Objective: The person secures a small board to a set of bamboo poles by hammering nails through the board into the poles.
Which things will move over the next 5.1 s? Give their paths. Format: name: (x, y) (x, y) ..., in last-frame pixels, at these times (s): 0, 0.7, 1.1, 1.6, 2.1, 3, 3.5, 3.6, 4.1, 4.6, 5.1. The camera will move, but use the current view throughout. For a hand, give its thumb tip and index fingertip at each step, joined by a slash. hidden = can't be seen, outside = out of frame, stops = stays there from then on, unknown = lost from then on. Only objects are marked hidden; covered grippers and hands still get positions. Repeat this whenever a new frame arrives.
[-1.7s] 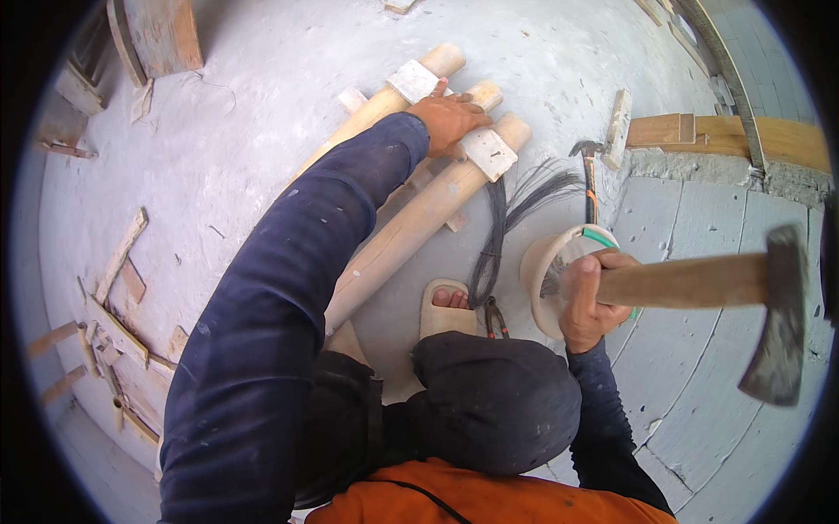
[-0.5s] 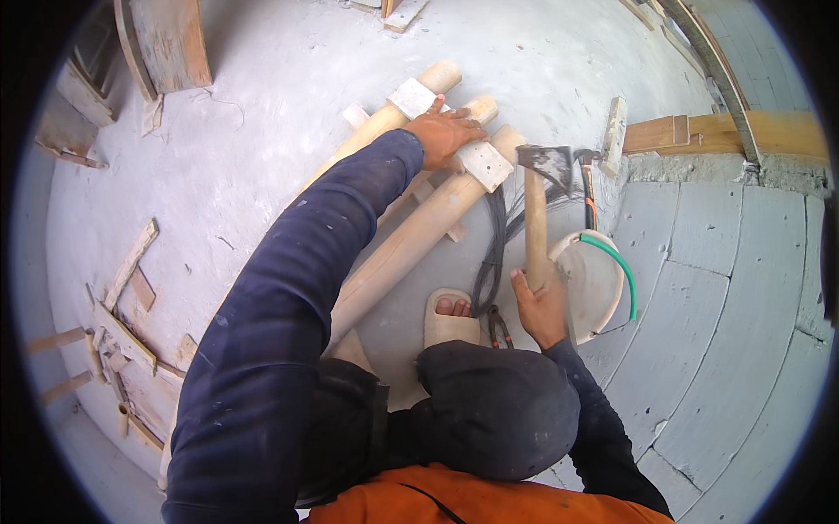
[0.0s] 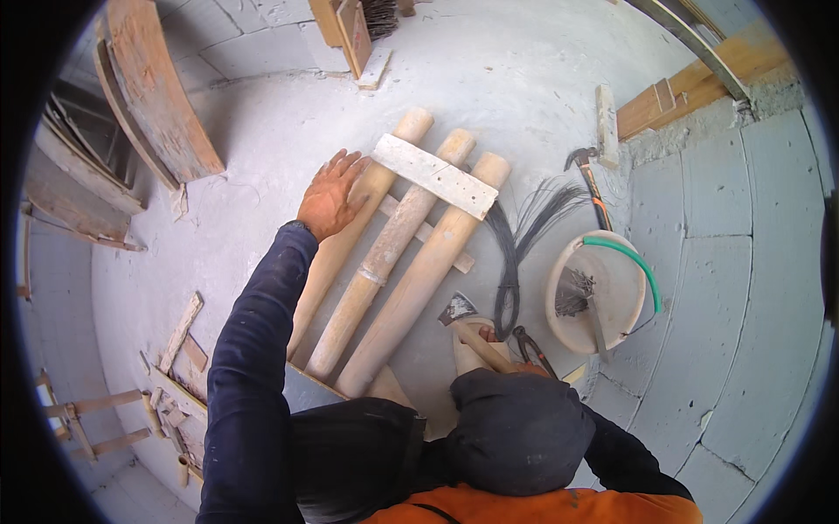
wooden-handled hatchet: (477, 341) (461, 330) (461, 330) (461, 330) (461, 330) (461, 330) (485, 320) (490, 318) (504, 233) (492, 207) (495, 215)
bundle of dark tie wire: (511, 255) (496, 264) (518, 263) (581, 72) (166, 242) (214, 291) stops
steel nail: (261, 311) (261, 311) (261, 311) (261, 311) (261, 311) (261, 294) (325, 237) (358, 216) (445, 202) (448, 201) (452, 198)
left hand: (358, 197)/(360, 157) (385, 189)/(384, 168) (407, 238)/(430, 196) (626, 199)/(637, 197) (191, 237)/(176, 231) (262, 304)/(265, 303) (312, 244)/(314, 242) (350, 221)/(348, 216) (437, 209)/(424, 210) stops
right hand: (492, 373)/(493, 368) (487, 318)/(513, 298) (514, 306)/(517, 290) (645, 293)/(648, 209) (288, 140)/(294, 131) (490, 330)/(501, 311) (499, 336)/(500, 320) (507, 338)/(506, 323) (509, 274)/(517, 245) (501, 250)/(511, 203) (504, 251)/(514, 207)

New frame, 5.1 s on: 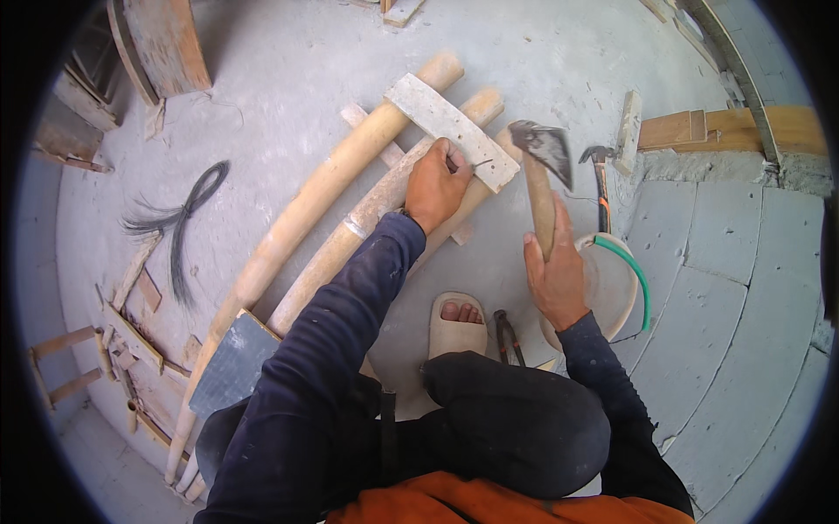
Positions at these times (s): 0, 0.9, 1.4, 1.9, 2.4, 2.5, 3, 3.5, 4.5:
wooden-handled hatchet: (540, 199) (552, 135) (537, 145) (538, 168) (526, 145) (524, 144) (503, 152) (609, 111) (519, 126)
steel nail: (481, 164) (493, 167) (453, 137) (453, 115) (456, 115) (456, 115) (460, 120) (453, 122) (463, 121)
left hand: (464, 165)/(454, 165) (477, 164)/(474, 152) (455, 139)/(459, 141) (451, 117)/(450, 116) (452, 123)/(453, 118) (452, 124)/(453, 119) (452, 128)/(453, 121) (425, 157)/(407, 149) (456, 135)/(458, 122)
right hand: (529, 237)/(551, 193) (511, 164)/(521, 152) (499, 171)/(505, 163) (518, 205)/(524, 191) (513, 189)/(532, 151) (511, 186)/(529, 149) (507, 186)/(525, 151) (543, 170)/(573, 134) (519, 162)/(533, 134)

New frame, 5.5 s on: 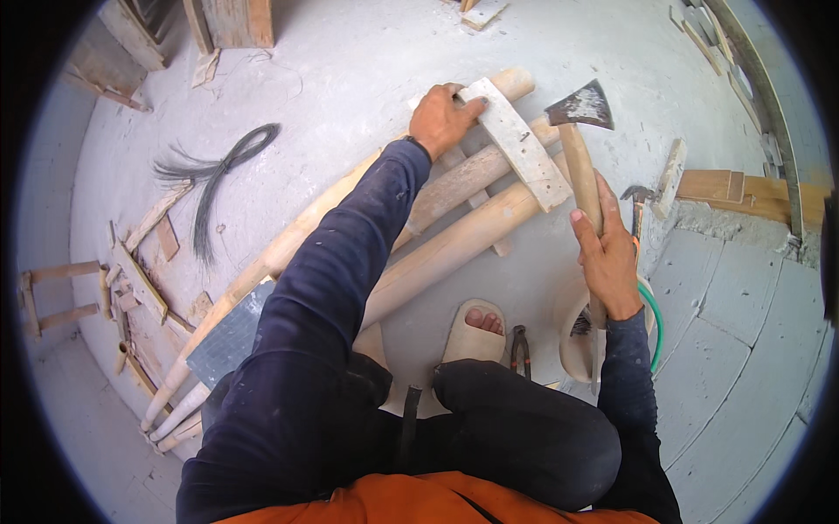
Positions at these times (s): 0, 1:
wooden-handled hatchet: (582, 177) (595, 200)
left hand: (493, 106)/(468, 92) (503, 105)/(485, 97)
right hand: (586, 215)/(604, 180) (590, 228)/(606, 203)

